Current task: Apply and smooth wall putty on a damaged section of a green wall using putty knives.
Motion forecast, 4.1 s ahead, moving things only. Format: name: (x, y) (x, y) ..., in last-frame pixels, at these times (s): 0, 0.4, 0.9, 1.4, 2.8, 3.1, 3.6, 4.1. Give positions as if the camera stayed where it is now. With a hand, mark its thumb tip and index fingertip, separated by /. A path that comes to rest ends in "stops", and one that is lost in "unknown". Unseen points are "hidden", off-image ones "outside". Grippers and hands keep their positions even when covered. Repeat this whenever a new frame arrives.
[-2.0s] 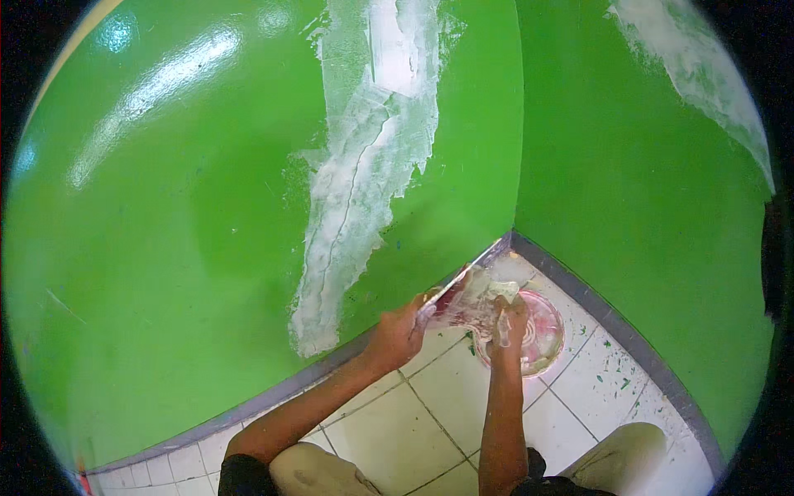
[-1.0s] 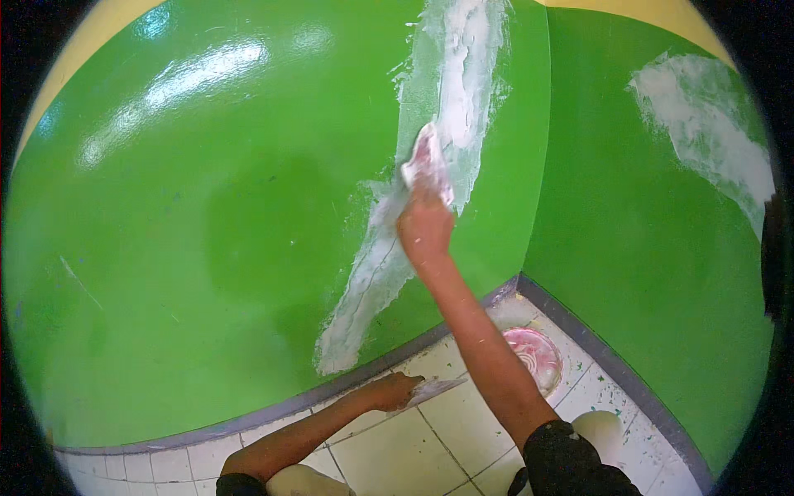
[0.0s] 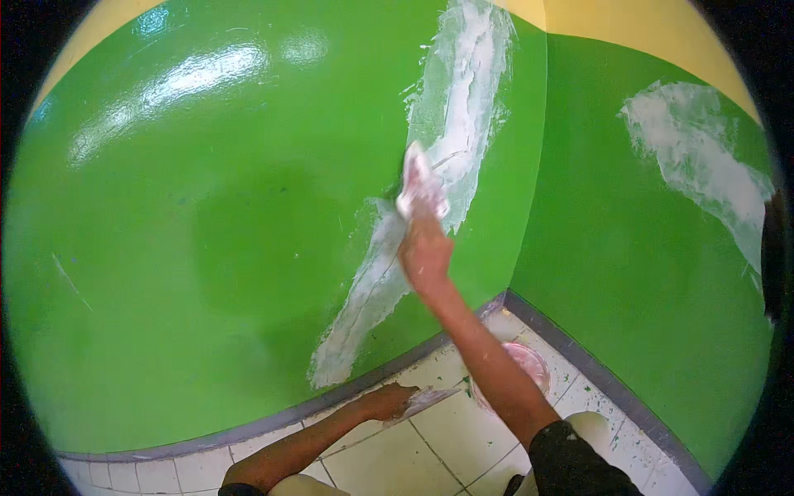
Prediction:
wide red plastic putty scraper: (421, 182) (492, 78) (461, 158) (462, 213) (419, 253) (325, 314) (344, 313) (456, 332)
wide red plastic putty scraper: (428, 398) (430, 395) (435, 396) (434, 398) (408, 413) (358, 427) (362, 433) (410, 409)
left hand: (403, 406)/(414, 397) (406, 402)/(415, 392) (407, 406)/(415, 398) (408, 409)/(420, 397) (392, 413)/(403, 404) (379, 414)/(391, 404) (376, 419)/(387, 409) (382, 412)/(387, 407)
right hand: (427, 223)/(427, 196) (500, 123)/(505, 96) (476, 197)/(467, 176) (474, 251)/(475, 229) (407, 289)/(411, 265) (371, 346)/(369, 325) (360, 351)/(355, 331) (455, 349)/(459, 344)

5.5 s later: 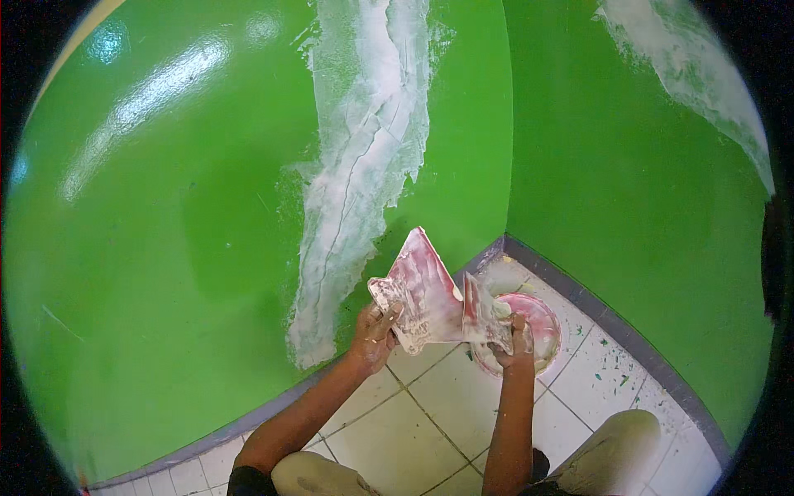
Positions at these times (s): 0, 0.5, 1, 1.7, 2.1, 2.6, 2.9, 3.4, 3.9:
wide red plastic putty scraper: (483, 314) (471, 320) (494, 250) (394, 5) outside (440, 81) outside outside outside
wide red plastic putty scraper: (419, 291) (435, 295) (437, 337) (438, 359) (438, 360) (440, 360) stops
left hand: (398, 304)/(405, 296) (414, 322)/(407, 311) (414, 352)/(414, 333) (412, 371)/(424, 350) (415, 374)/(427, 355) (417, 372)/(428, 357) stops
right hand: (517, 311)/(503, 311) (507, 314)/(512, 307) (529, 252)/(524, 245) (438, 35)/(408, 15) (488, 31)/(462, 2) (487, 97)/(461, 77) outside outside (483, 16)/outside

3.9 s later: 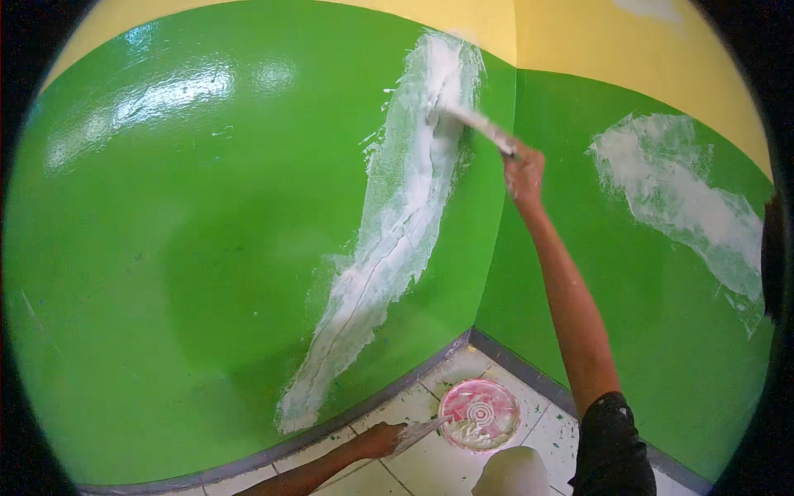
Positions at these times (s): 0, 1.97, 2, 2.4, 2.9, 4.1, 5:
wide red plastic putty scraper: (475, 124) (507, 415) (510, 413) (497, 418) (491, 425) (484, 419) (527, 398)
wide red plastic putty scraper: (418, 433) (401, 431) (403, 431) (418, 437) (421, 438) (452, 408) (458, 402)
left hand: (396, 443)/(402, 429) (390, 429)/(387, 431) (392, 430)/(389, 432) (410, 435)/(407, 436) (414, 432)/(411, 435) (441, 412)/(446, 409) (438, 404)/(443, 400)
right hand: (501, 149)/(491, 128) (521, 410)/(522, 401) (522, 409)/(522, 399) (511, 417)/(510, 405) (501, 426)/(502, 414) (507, 429)/(505, 425) (538, 413)/(544, 405)

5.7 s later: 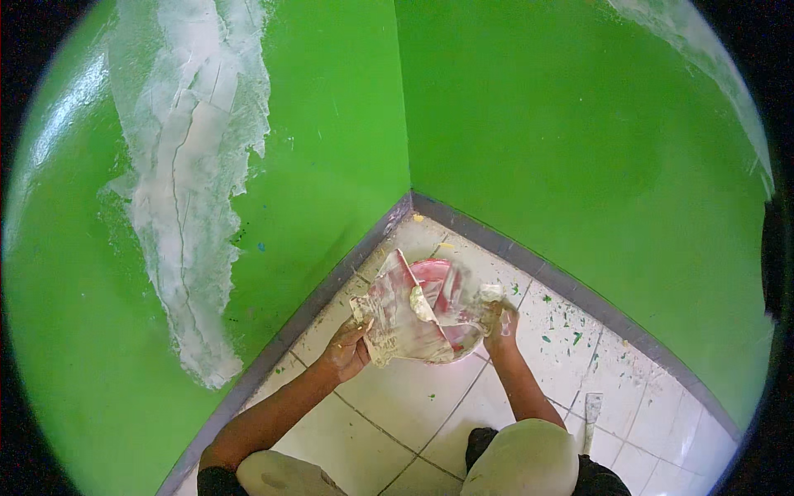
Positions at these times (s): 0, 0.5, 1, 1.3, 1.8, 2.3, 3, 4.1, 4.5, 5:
wide red plastic putty scraper: (469, 310) (439, 319) (469, 317) (479, 319) (433, 315) (426, 328) (402, 376) (365, 391) stops
wide red plastic putty scraper: (399, 312) (389, 307) (376, 306) (370, 305) (329, 309) (344, 311) (307, 334) (310, 398) (307, 400) (300, 388)
round pink bucket lid with putty: (437, 310) (437, 310) (437, 310) (437, 310) (433, 310) (430, 322) (374, 384) (355, 394) stops
narrow metal putty knife with handle: (591, 418) (591, 418) (591, 418) (591, 418) (591, 418) (591, 418) (591, 418) (591, 418) (595, 398) (597, 386)
left hand: (370, 321)/(380, 309) (362, 314)/(373, 305) (348, 316)/(364, 303) (325, 323)/(341, 312) (292, 335)/(307, 326) (299, 336)/(318, 323) (266, 350)/(284, 336) (285, 415)/(285, 403) (275, 397)/(281, 397) (249, 395)/(252, 390)
right hand: (491, 304)/(484, 296) (464, 343)/(471, 333) (504, 316)/(510, 303) (491, 318)/(491, 304) (470, 293)/(467, 285) (369, 306)/(365, 304) (432, 355)/(431, 355) (589, 368)/(590, 360) (583, 398)/(606, 394) (579, 381)/(581, 378)

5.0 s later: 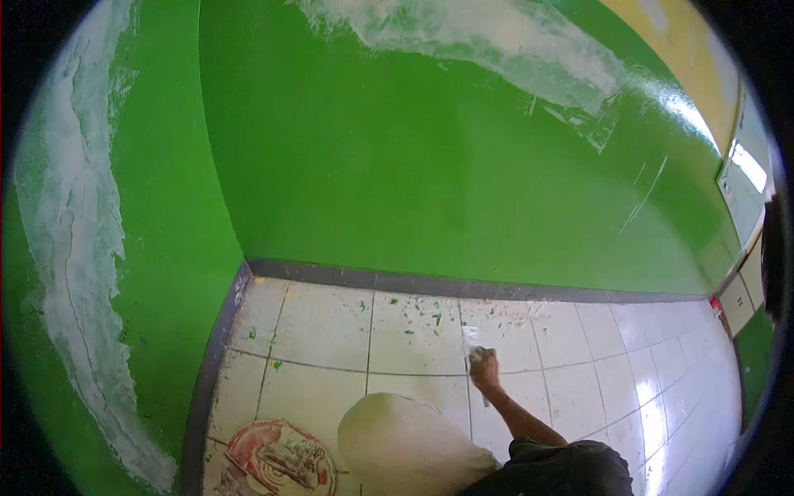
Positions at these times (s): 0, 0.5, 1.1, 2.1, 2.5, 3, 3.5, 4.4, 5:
narrow metal putty knife with handle: (475, 353) (230, 326) (173, 305) hidden hidden hidden hidden hidden hidden
left hand: outside outside (185, 442)/(184, 448) unknown
right hand: (471, 358)/(471, 356) (268, 341)/(257, 333) (241, 334)/(229, 328) unknown

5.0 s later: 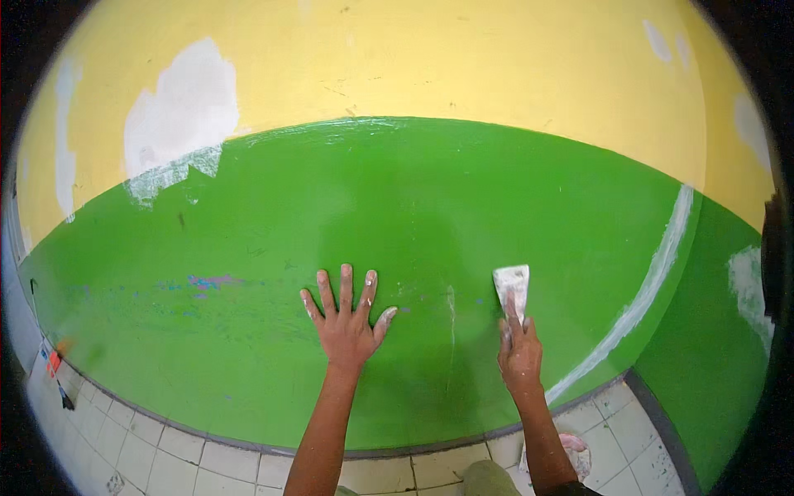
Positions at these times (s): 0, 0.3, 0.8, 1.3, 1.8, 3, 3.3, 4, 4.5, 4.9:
narrow metal putty knife with handle: (514, 304) (492, 203) (504, 267) (494, 318) (437, 328) (318, 302) (336, 359) (347, 351) (415, 354) (349, 335)
left hand: (392, 306)/(370, 271) (381, 310)/(355, 277) (355, 324)/(330, 289) (369, 281)/(341, 244) (345, 316)/(321, 283) (312, 308)/(320, 319) (322, 346)/(330, 366) (329, 340)/(344, 360) (292, 312)/(234, 296) unknown
right hand: (505, 323)/(512, 290) (490, 245)/(488, 200) (498, 295)/(510, 259) (485, 342)/(492, 311) (432, 358)/(434, 320) (311, 307)/(343, 271) (333, 356)/(348, 331) (343, 352)/(355, 319) (417, 350)/(411, 352) (351, 334)/(350, 335)

